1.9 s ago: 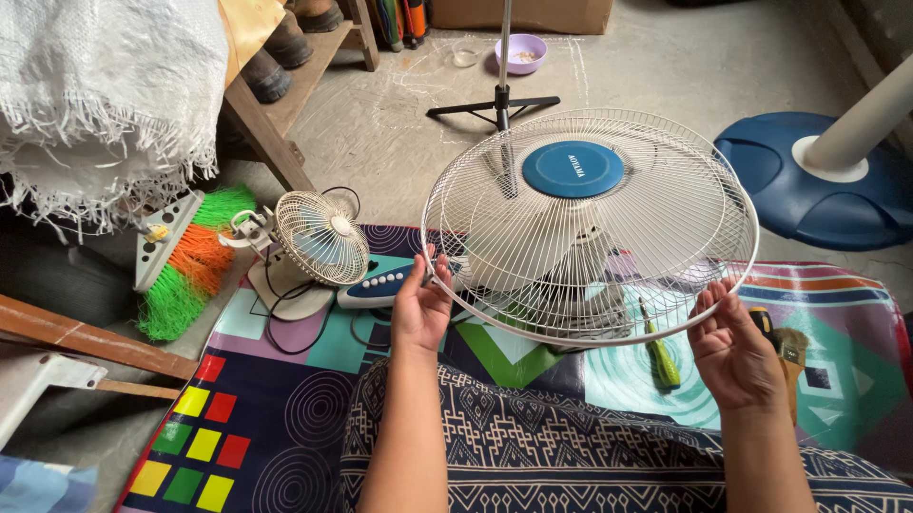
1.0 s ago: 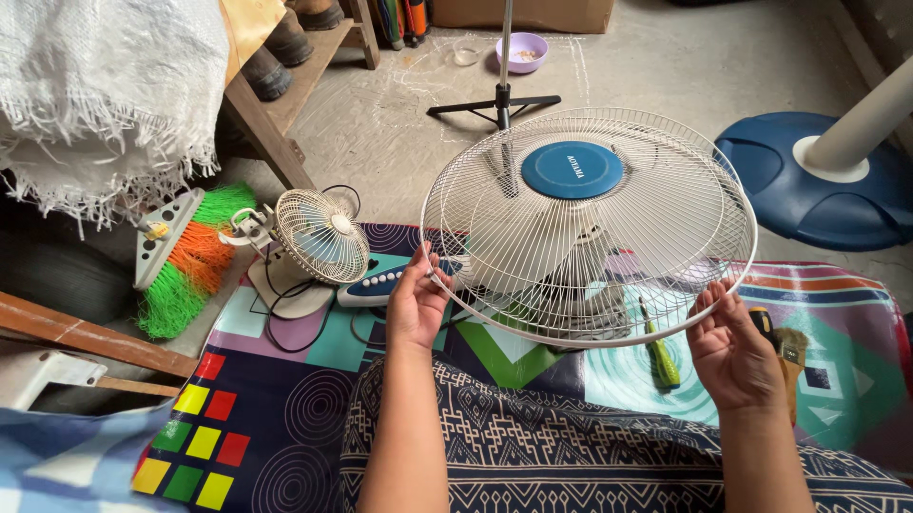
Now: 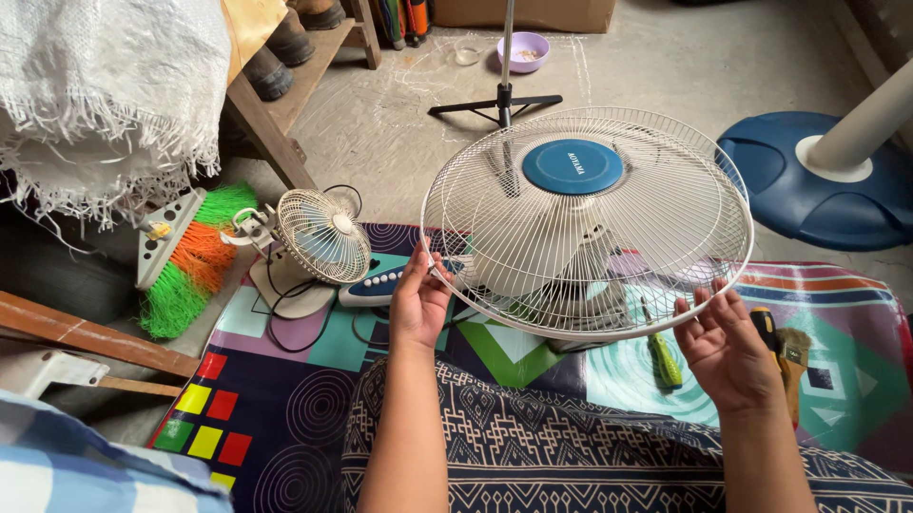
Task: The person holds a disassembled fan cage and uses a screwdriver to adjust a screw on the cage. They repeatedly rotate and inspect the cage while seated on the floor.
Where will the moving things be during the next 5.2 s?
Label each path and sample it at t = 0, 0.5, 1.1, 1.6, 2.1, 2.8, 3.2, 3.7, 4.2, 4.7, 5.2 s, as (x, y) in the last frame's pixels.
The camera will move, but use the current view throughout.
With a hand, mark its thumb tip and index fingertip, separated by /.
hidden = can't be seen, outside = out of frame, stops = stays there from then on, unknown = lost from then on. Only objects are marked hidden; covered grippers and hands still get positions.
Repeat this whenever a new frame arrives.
left hand: (420, 255)/(426, 241) (425, 257)/(429, 244) (430, 261)/(431, 245) (430, 262)/(431, 246) (429, 262)/(431, 245) (428, 262)/(431, 247) (431, 264)/(432, 247) (431, 264)/(430, 245) (431, 258)/(432, 238) stops
right hand: (720, 304)/(718, 287) (714, 301)/(712, 280) (712, 302)/(710, 283) (711, 302)/(710, 283) (711, 303)/(711, 284) (711, 303)/(709, 284) (709, 304)/(711, 283) (707, 304)/(709, 285) (714, 318)/(715, 304) (714, 325)/(715, 311) (710, 323)/(709, 311)

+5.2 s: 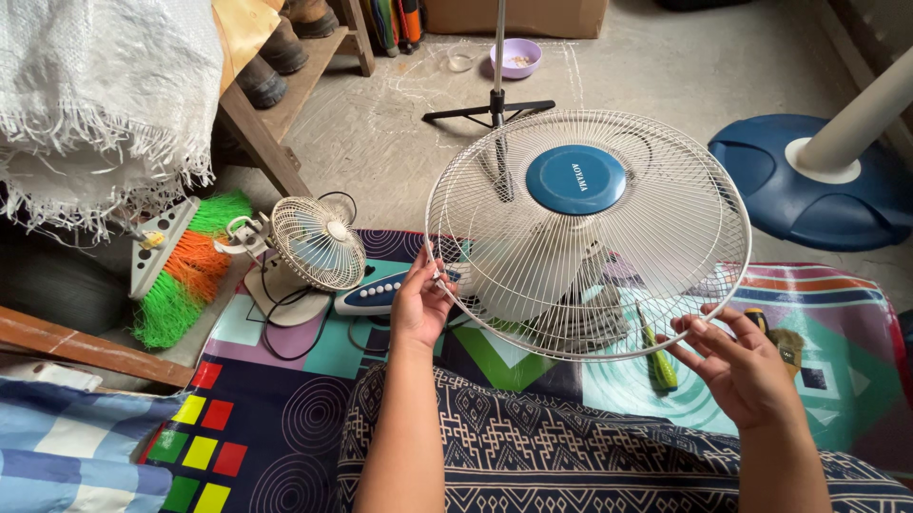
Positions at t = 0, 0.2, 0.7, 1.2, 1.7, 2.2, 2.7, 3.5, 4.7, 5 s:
right hand: (702, 326)/(700, 313) (707, 324)/(701, 308) (711, 319)/(708, 306) (712, 316)/(716, 303) (710, 314)/(719, 302) (706, 287)/(740, 268) (694, 180)/(694, 171) (726, 178)/(716, 168) (730, 166)/(729, 161) (730, 170)/(727, 165)

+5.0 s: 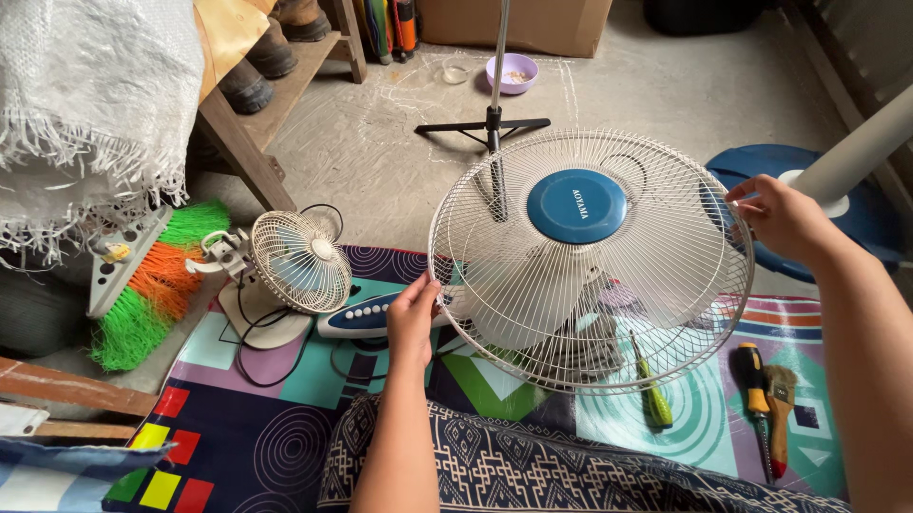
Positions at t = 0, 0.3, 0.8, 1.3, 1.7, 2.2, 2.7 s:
left hand: (436, 284)/(434, 269) (435, 284)/(434, 271) (435, 288)/(433, 275) (491, 282)/(484, 254) (584, 293)/(580, 248) (597, 298)/(593, 258) (595, 300)/(586, 264)
right hand: (736, 207)/(732, 202) (739, 206)/(729, 193) (653, 256)/(660, 222) (595, 299)/(602, 255) (605, 298)/(618, 256) stops

